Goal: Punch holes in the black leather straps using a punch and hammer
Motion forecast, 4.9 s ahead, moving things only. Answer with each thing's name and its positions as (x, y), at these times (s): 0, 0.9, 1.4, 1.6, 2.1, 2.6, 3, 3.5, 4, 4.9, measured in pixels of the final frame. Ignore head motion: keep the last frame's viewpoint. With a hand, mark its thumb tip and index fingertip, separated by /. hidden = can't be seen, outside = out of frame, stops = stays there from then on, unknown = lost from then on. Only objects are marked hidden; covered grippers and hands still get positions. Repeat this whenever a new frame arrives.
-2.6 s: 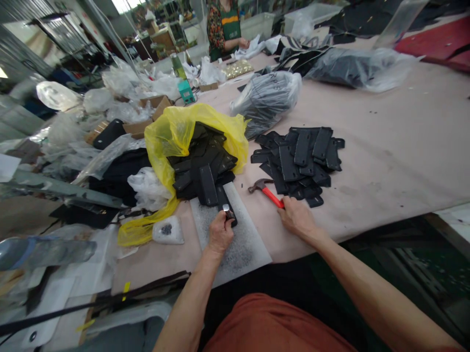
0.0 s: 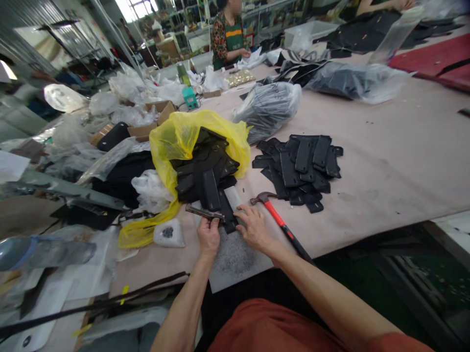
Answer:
right hand: (240, 225)/(234, 215) (240, 225)/(238, 227) (234, 225)/(232, 226) (234, 225)/(231, 225) (237, 229)/(236, 233) (344, 265)/(344, 268) (350, 284)/(343, 277) (251, 240)/(247, 243) (246, 221)/(248, 207) (241, 215)/(243, 208)

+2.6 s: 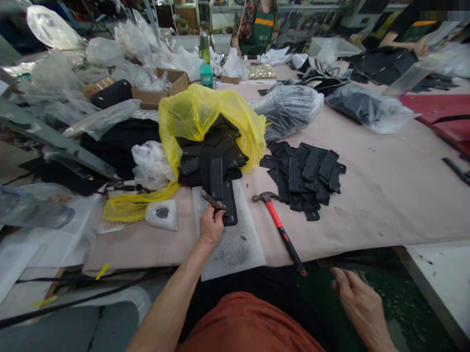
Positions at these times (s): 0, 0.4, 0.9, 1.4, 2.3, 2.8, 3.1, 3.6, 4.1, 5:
black leather strap: (229, 202) (229, 202) (229, 202) (229, 202) (232, 207) (232, 199) (281, 175) (282, 180) stops
black leather strap: (216, 178) (216, 178) (216, 178) (216, 178) (216, 178) (216, 178) (216, 178) (215, 177) (215, 183) (228, 228)
left hand: (221, 211)/(223, 207) (221, 210)/(223, 206) (221, 211)/(224, 207) (218, 210)/(219, 206) (219, 210)/(219, 206) (219, 209)/(218, 206) (219, 210)/(220, 207) (217, 211)/(218, 206) (217, 210)/(219, 207) (219, 200)/(222, 198)
right hand: (335, 272)/(331, 275) (332, 290)/(325, 283) (250, 235)/(245, 237) (250, 216)/(254, 202) (244, 209)/(247, 203) (242, 212)/(247, 204) (291, 184)/(293, 183) (219, 183)/(217, 171) (223, 177)/(222, 180) (233, 220)/(230, 209)

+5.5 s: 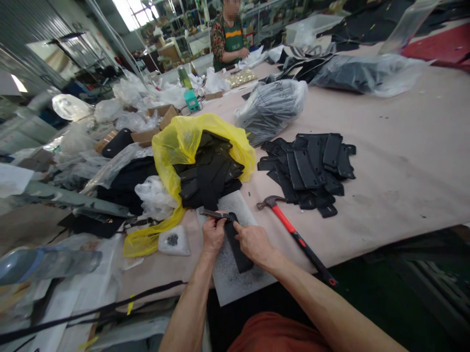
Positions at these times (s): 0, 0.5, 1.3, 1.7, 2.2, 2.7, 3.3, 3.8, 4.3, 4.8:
red and black claw hammer: (292, 232) (292, 232) (300, 238) (292, 235) (317, 139) (300, 180) (291, 205) (295, 224) stops
metal hole punch: (215, 214) (216, 214) (224, 211) (230, 212) (228, 212) (228, 213) (227, 212) (224, 213) (207, 214) (203, 216)
right hand: (238, 236)/(235, 226) (239, 236)/(235, 223) (262, 227)/(261, 216) (285, 234)/(287, 236) (287, 186)/(287, 194) unknown

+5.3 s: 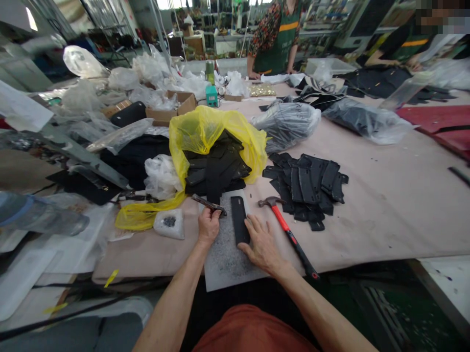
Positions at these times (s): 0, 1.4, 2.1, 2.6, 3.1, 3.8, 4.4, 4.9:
red and black claw hammer: (286, 230) (286, 230) (286, 230) (286, 230) (286, 236) (331, 169) (283, 219) (283, 218)
metal hole punch: (209, 203) (220, 210) (224, 212) (230, 212) (235, 212) (235, 211) (235, 216) (230, 209)
black leather strap: (239, 220) (231, 207) stops
left hand: (218, 210)/(219, 208) (231, 216)/(232, 214) (231, 218)/(234, 215) stops
right hand: (241, 241)/(244, 220) (240, 227)/(238, 209) unknown

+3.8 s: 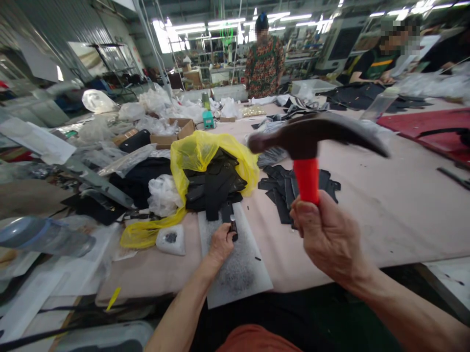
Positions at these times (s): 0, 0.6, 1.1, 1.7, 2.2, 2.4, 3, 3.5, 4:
red and black claw hammer: (308, 181) (277, 229) (281, 230) (286, 241) stops
metal hole punch: (234, 225) (233, 230) (229, 224) (212, 225) (216, 227) (218, 226) (218, 227) (220, 230) (224, 234)
left hand: (231, 234)/(234, 233) (231, 234)/(233, 234) (230, 234)/(233, 231) (221, 231)/(222, 228) (222, 234)/(225, 230) (223, 234)/(226, 231) (223, 233)/(226, 230) (229, 233)/(232, 230) (232, 235)/(234, 231)
right hand: (284, 217)/(288, 227) (274, 234)/(285, 240) (270, 232)/(268, 227) (238, 239)/(236, 226) (237, 237)/(236, 237) (238, 236)/(236, 239) (241, 241)/(239, 240) (245, 246)/(239, 241) (246, 245)/(240, 240)

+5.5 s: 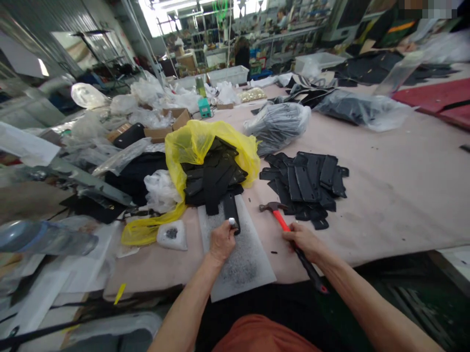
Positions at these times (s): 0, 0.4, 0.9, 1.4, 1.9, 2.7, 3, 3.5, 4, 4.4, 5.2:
red and black claw hammer: (289, 237) (283, 218) (277, 222) (283, 222) (286, 226) (286, 234) stops
metal hole punch: (233, 224) (235, 224) (234, 225) (235, 221) (231, 222) (211, 219) (205, 223) (207, 223) (212, 224) (212, 225) (229, 216)
black leather strap: (231, 212) (231, 212) (231, 212) (231, 212) (231, 212) (231, 212) (226, 219) (225, 217) (228, 221) (228, 220) (241, 215)
left hand: (232, 230)/(235, 225) (232, 230)/(235, 227) (232, 229)/(234, 227) (232, 228)/(234, 226) (231, 229)/(234, 226) (221, 223)/(223, 220) (216, 226)/(219, 223) (217, 226)/(220, 223) (220, 229)/(224, 226) (221, 229)/(224, 226) (236, 222)/(240, 218)
right hand: (284, 234)/(287, 235) (280, 229)/(279, 227) (275, 229)/(276, 230) (279, 229)/(274, 223) (284, 228)/(283, 230) (243, 226)/(240, 222) (233, 232)/(233, 227) (231, 233)/(229, 236) (239, 233)/(237, 235) (241, 229)/(239, 232) (255, 227)/(252, 225)

